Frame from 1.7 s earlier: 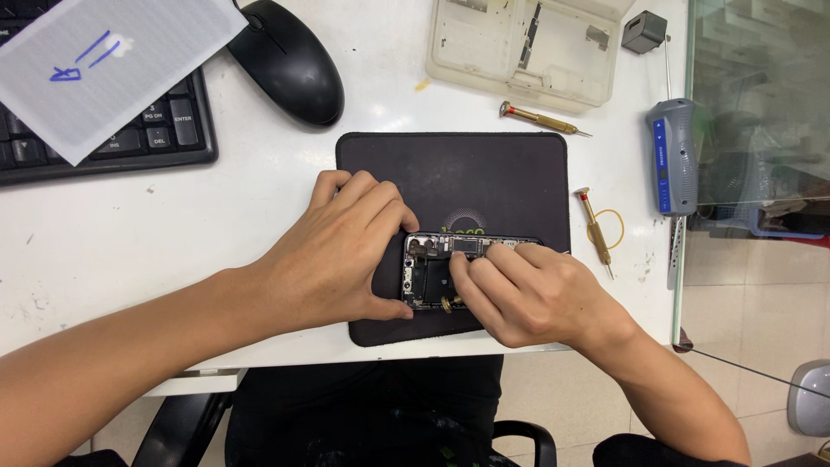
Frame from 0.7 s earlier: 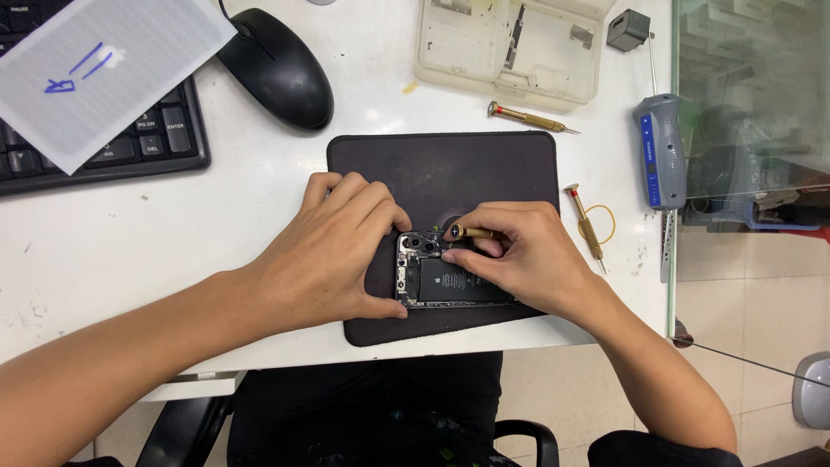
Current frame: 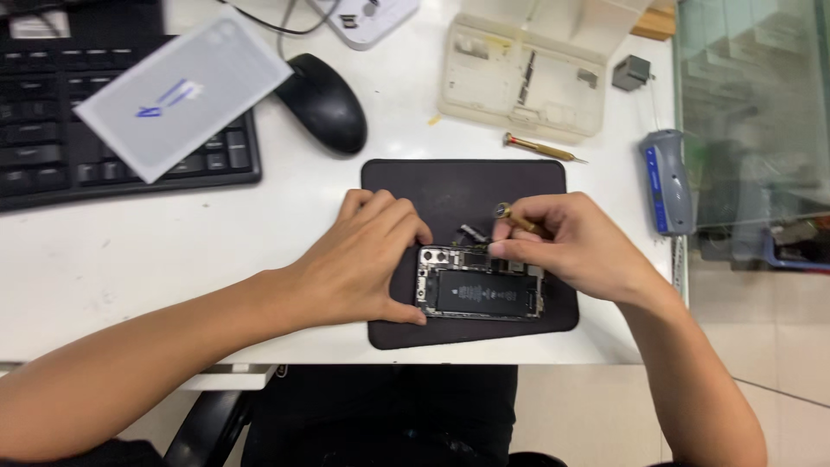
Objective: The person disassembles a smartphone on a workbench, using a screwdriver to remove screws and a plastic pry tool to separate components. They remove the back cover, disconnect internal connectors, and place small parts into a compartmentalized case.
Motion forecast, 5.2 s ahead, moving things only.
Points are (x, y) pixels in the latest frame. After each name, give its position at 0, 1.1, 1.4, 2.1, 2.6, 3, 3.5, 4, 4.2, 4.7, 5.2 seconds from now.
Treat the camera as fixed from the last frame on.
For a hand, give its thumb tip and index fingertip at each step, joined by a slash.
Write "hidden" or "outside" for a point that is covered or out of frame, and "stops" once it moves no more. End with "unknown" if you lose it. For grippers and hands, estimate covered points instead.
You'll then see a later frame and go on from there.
gold precision screwdriver: (521, 221) (151, 2) outside outside (488, 269) (468, 271) (461, 269) (452, 269) (456, 270) (452, 271) (449, 269)
left hand: (415, 333)/(419, 246) (416, 303)/(410, 236) (412, 296)/(418, 234) (418, 328)/(431, 224) (402, 343)/(410, 254) stops
right hand: (491, 251)/(503, 255) (145, 52)/(150, 47) outside outside/(173, 5) (453, 270)/(455, 257) (458, 277)/(458, 263) (449, 277)/(449, 263) (448, 281)/(448, 269) stops

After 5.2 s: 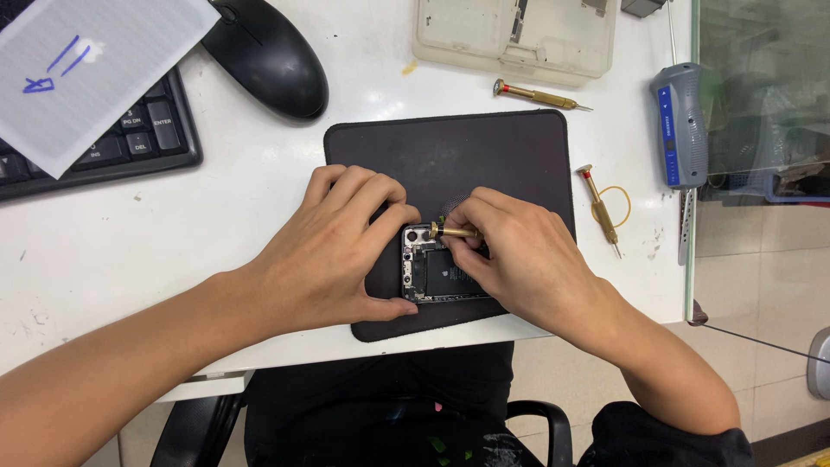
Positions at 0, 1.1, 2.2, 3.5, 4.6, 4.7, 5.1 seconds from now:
gold precision screwdriver: (454, 232) (484, 261) (624, 217) stops
precision screwdriver with blue ring: hidden hidden hidden (632, 207) (793, 320) (813, 347) (717, 285)
left hand: (406, 323)/(411, 222) (410, 315)/(415, 218) (397, 290)/(403, 196) (321, 287)/(337, 223) (450, 321)/(457, 204) (449, 317)/(449, 211) (435, 323)/(437, 219)
right hand: (450, 244)/(455, 234) (458, 276)/(445, 233) (644, 292)/(666, 280) (606, 231)/(613, 226) (802, 330)/(797, 322) outside/(821, 356) (738, 294)/(780, 267)

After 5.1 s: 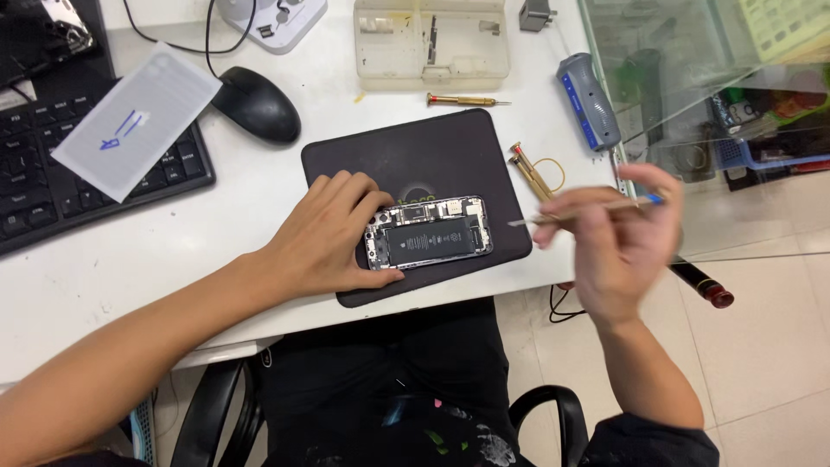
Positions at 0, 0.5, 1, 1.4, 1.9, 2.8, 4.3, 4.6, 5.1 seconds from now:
precision screwdriver with blue ring: (590, 210) (505, 186) (444, 199) (426, 207) hidden hidden (440, 185) (437, 187) (423, 188)
left hand: (396, 284)/(384, 203) (397, 289)/(385, 209) (392, 287)/(382, 209) (391, 288)/(382, 211) (390, 288)/(381, 209) (387, 290)/(390, 217) (392, 248)/(390, 212) (394, 242)/(390, 220) (370, 205)/(363, 200)
right hand: (604, 212)/(626, 186) (498, 181)/(516, 153) (423, 214)/(445, 160) (410, 224)/(420, 175) (391, 232)/(401, 200) (406, 223)/(377, 209) (436, 198)/(430, 142) (432, 200)/(427, 144) (419, 199)/(423, 138)

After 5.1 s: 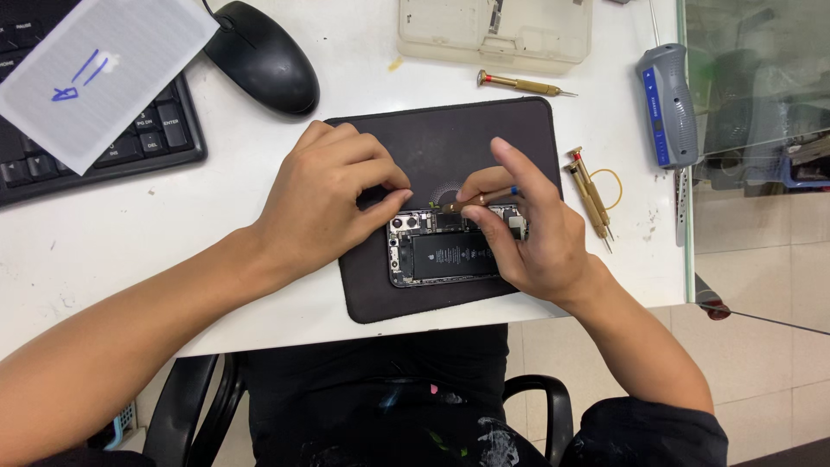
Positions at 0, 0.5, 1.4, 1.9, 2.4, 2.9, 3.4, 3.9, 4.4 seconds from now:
precision screwdriver with blue ring: (482, 198) (470, 198) hidden hidden hidden hidden (505, 173) (495, 171) (533, 161)
left hand: (406, 202)/(398, 195) (404, 200)/(399, 196) (405, 214)/(397, 206) (403, 211)/(393, 203) (402, 210)/(389, 206) (405, 190)/(395, 202) (411, 207)/(406, 204) (424, 214)/(415, 211) (422, 203)/(417, 196)
right hand: (469, 205)/(501, 140) (457, 206)/(477, 142) (423, 224)/(442, 210) (432, 223)/(414, 193) (439, 225)/(405, 186) (440, 234)/(409, 177) (485, 185)/(495, 107) (478, 183)/(487, 111) (516, 170)/(537, 98)

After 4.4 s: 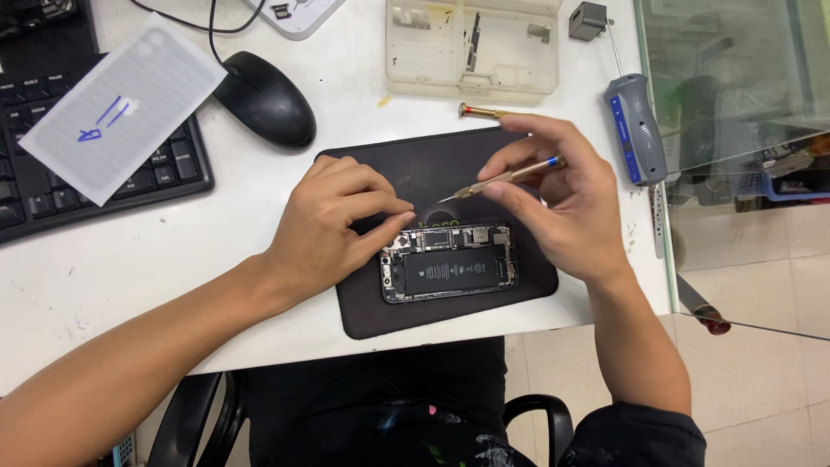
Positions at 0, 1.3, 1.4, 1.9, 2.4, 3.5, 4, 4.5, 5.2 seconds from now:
precision screwdriver with blue ring: (506, 178) (637, 170) (637, 170) (624, 177) (486, 249) (528, 222) (524, 207) (537, 218) (537, 218)
left hand: (409, 220)/(404, 213) (509, 82)/(502, 83) (505, 84)/(501, 83) (453, 181)/(455, 145) (392, 331)/(419, 243) (395, 319)/(413, 227) (404, 322)/(406, 229) stops
right hand: (491, 187)/(505, 123) (613, 169)/(661, 115) (612, 170)/(661, 116) (609, 176)/(647, 122) (477, 251)/(445, 238) (522, 224)/(521, 204) (527, 215)/(526, 197) (472, 256)/(466, 239) (439, 255)/(436, 246)

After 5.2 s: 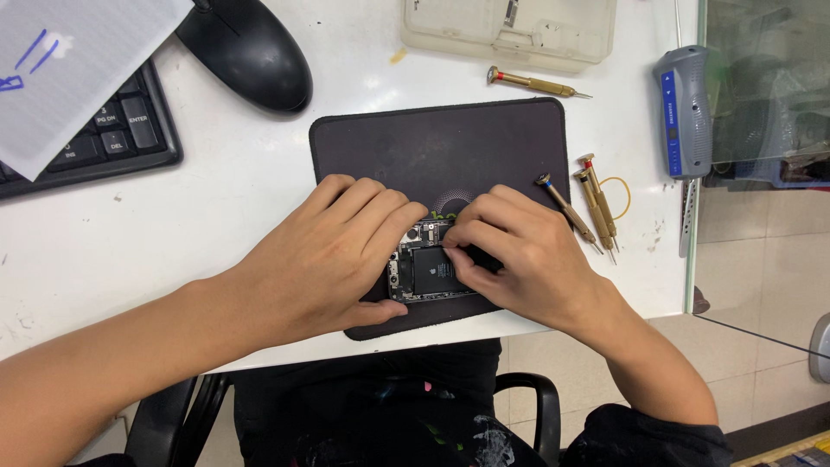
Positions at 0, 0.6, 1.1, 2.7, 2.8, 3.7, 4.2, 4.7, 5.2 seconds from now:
right hand: (454, 248)/(452, 240) (446, 252)/(447, 242) (443, 247)/(451, 241) (448, 246)/(452, 241) (449, 248)/(453, 241) (453, 255)/(451, 242) (443, 253)/(452, 247) (440, 246)/(437, 231) (439, 242)/(433, 230)

